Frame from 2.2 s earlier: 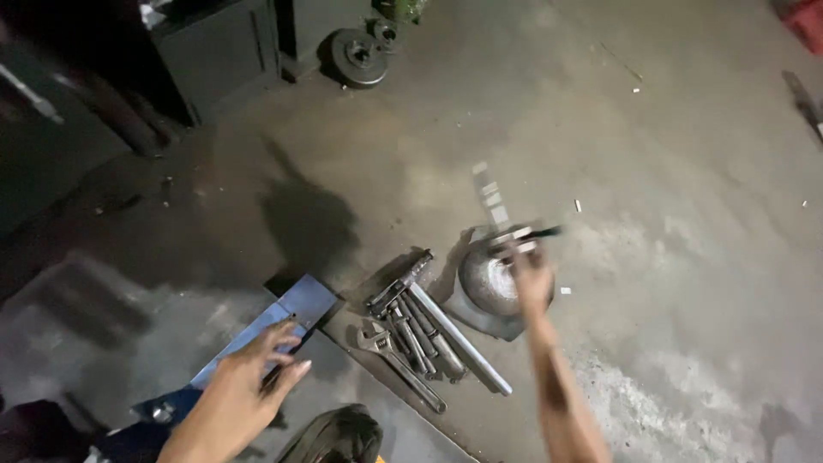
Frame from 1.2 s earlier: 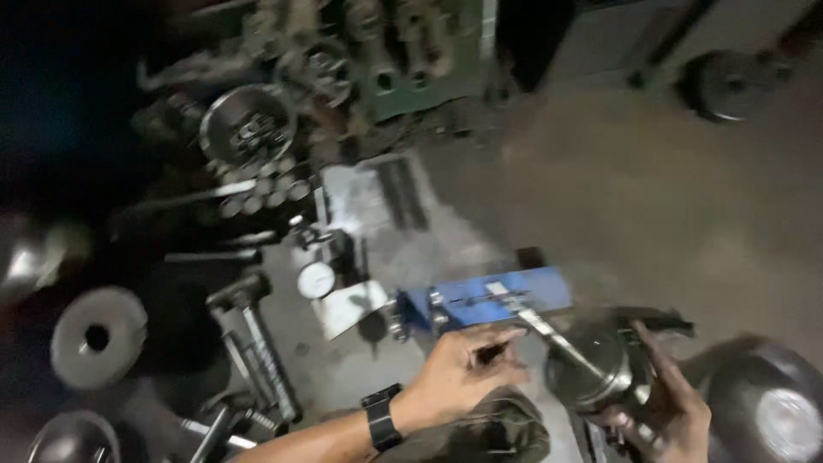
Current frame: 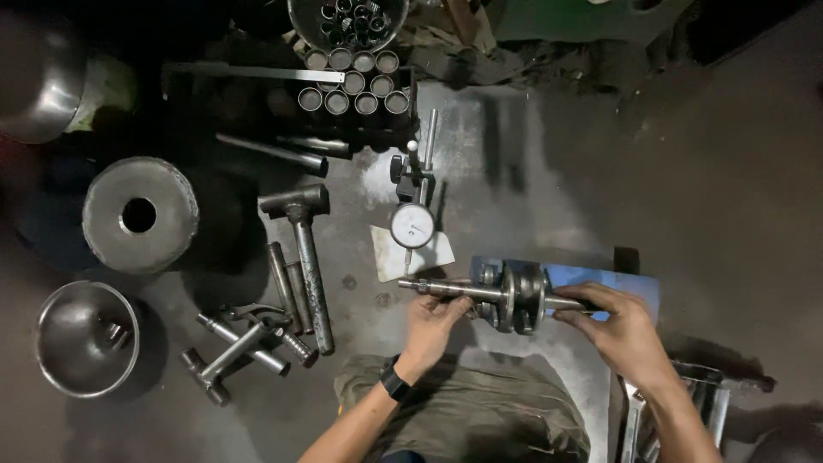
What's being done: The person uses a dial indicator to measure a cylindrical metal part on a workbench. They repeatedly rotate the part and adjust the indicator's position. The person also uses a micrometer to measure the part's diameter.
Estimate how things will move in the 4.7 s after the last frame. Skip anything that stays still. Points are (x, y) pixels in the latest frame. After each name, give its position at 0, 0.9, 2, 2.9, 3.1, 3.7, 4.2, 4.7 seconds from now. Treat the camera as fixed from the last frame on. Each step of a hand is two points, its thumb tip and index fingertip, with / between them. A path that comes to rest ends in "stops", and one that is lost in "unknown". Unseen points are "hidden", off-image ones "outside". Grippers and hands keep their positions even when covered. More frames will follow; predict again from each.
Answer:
left hand: (466, 302)/(469, 291) (484, 317)/(463, 277) (484, 319)/(470, 281) (483, 321)/(465, 280) stops
right hand: (563, 317)/(562, 292) (575, 301)/(573, 300) (582, 302)/(579, 297) (575, 305)/(575, 301) (582, 298)/(575, 307) (586, 304)/(580, 311) (572, 317)/(575, 303) (580, 305)/(575, 292)

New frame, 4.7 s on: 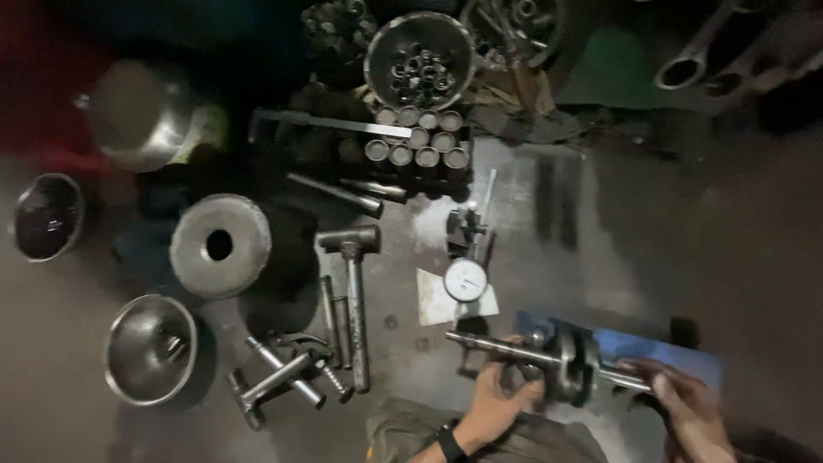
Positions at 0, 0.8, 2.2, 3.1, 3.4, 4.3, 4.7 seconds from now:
steel crankshaft with connecting rod: (572, 364) (556, 363) (541, 364) (552, 363) stops
left hand: (540, 386)/(525, 342) (530, 382)/(521, 352) (490, 376)/(486, 339) (505, 366)/(506, 332) (511, 363)/(512, 330) (503, 357)/(508, 343) (505, 360)/(511, 347)
right hand: (646, 379)/(639, 364) (633, 382)/(618, 379) (599, 380)/(596, 349) (632, 389)/(651, 366) (572, 382)/(578, 342) (544, 354)/(548, 322) (594, 367)/(604, 348)

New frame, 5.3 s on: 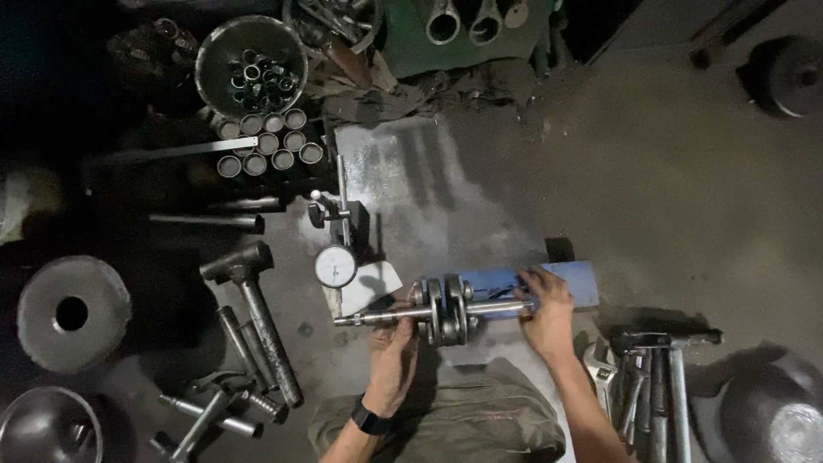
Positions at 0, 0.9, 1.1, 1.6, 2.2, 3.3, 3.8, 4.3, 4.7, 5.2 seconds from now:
left hand: (406, 320)/(411, 306) (402, 316)/(406, 302) (410, 317)/(414, 308) (405, 317)/(412, 305) (407, 318)/(407, 290) (430, 332)/(425, 306) (428, 334)/(415, 296) (430, 334)/(428, 312) (429, 336)/(429, 322) (434, 332)/(431, 314)
right hand: (522, 293)/(529, 274) (469, 311)/(448, 276) (470, 315)/(453, 275) (464, 311)/(451, 274) (478, 306)/(464, 272) (517, 287)/(518, 312) (508, 315)/(503, 288) (507, 319)/(499, 292) (511, 325)/(502, 317) (491, 288)/(500, 295)

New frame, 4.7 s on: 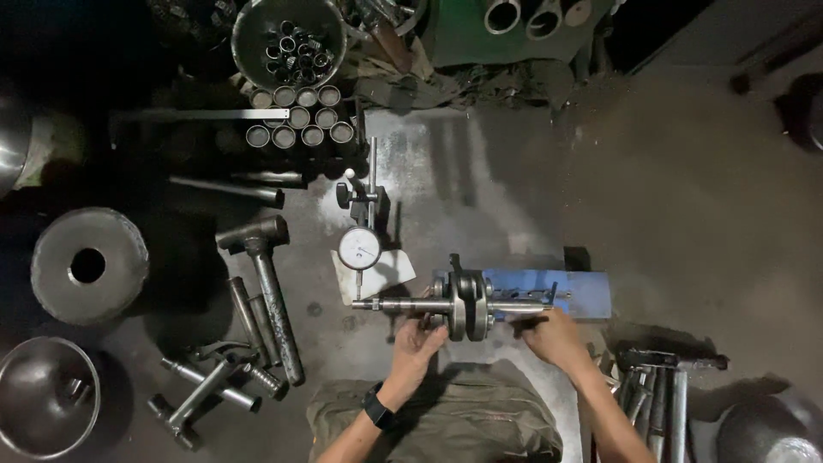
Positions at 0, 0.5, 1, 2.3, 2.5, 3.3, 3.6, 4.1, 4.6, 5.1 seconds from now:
steel crankshaft with connecting rod: (467, 305) (472, 305) (476, 300) (483, 303) (482, 303) (479, 306) (475, 304) (472, 304) (455, 350) (478, 398)
left hand: (444, 332)/(443, 318) (449, 329)/(446, 310) (448, 326)/(433, 287) (452, 330)/(440, 288) (450, 329)/(438, 287) (451, 331)/(435, 286) (410, 310)/(409, 289) (409, 310)/(418, 315) (379, 297)/(412, 310) (464, 293)/(514, 328)
right hand: (525, 331)/(516, 321) (509, 291)/(517, 300) (537, 289)/(534, 317) (542, 308)/(535, 293) (541, 300)/(543, 314) (534, 313)/(532, 300) (534, 300)/(523, 292) (529, 312)/(526, 300) (504, 340)/(494, 331) (561, 426)/(524, 386)

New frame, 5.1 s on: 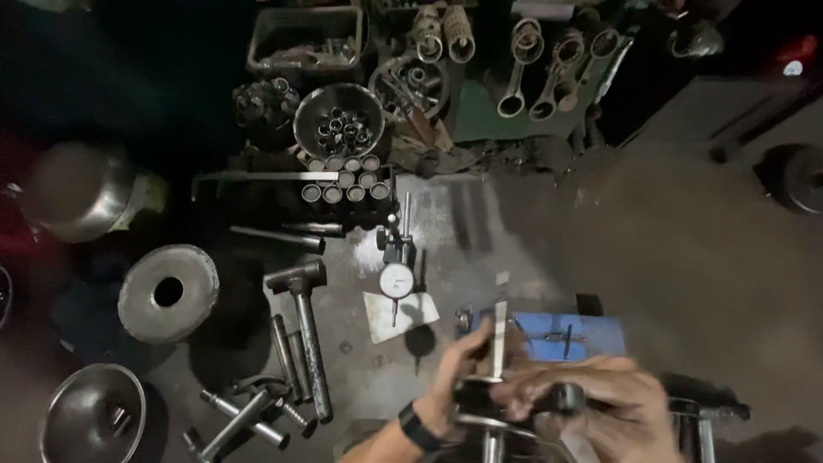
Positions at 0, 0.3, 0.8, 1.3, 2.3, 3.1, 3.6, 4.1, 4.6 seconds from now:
steel crankshaft with connecting rod: (495, 409) (545, 365) (492, 340) (485, 341) (486, 347) (492, 348) (478, 352) (478, 349) (487, 347)
stained white paper sheet: (400, 314) (400, 314) (400, 314) (400, 314) (400, 314) (400, 314) (417, 304) stops
left hand: (482, 322)/(527, 355) (439, 314)/(449, 305) (450, 351)/(450, 340) (443, 348)/(446, 344) (456, 364)/(448, 331) (355, 327)/(347, 316) (378, 325)/(376, 318) (446, 362)/(438, 329) (460, 362)/(445, 323)
right hand: (567, 417)/(536, 386) (572, 376)/(566, 352) (514, 344)/(516, 319) (499, 342)/(497, 321) (574, 353)/(572, 366) (594, 337)/(575, 342) (632, 334)/(595, 337) (580, 348)/(567, 362) (569, 350)/(568, 362)

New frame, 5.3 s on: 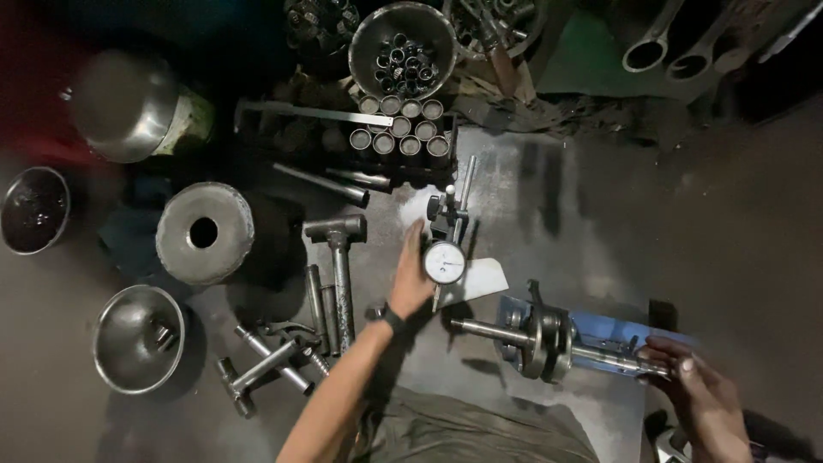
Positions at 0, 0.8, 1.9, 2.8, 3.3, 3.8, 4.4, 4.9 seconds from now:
steel crankshaft with connecting rod: (548, 342) (546, 355) (550, 361) (557, 362) (552, 359) (550, 359) (546, 355) (544, 354)
dial indicator on magnetic stand: (445, 243) (491, 252) stops
left hand: (446, 270)/(418, 221) (481, 245)/(486, 209) (481, 248)/(477, 198) (475, 249)/(477, 197) stops
right hand: (684, 352)/(658, 346) (691, 359)/(645, 350) (658, 363)/(652, 376) (657, 365)/(647, 387) (650, 383)/(647, 380) (663, 373)/(646, 383) (641, 387)/(642, 368) (643, 383)/(640, 371)

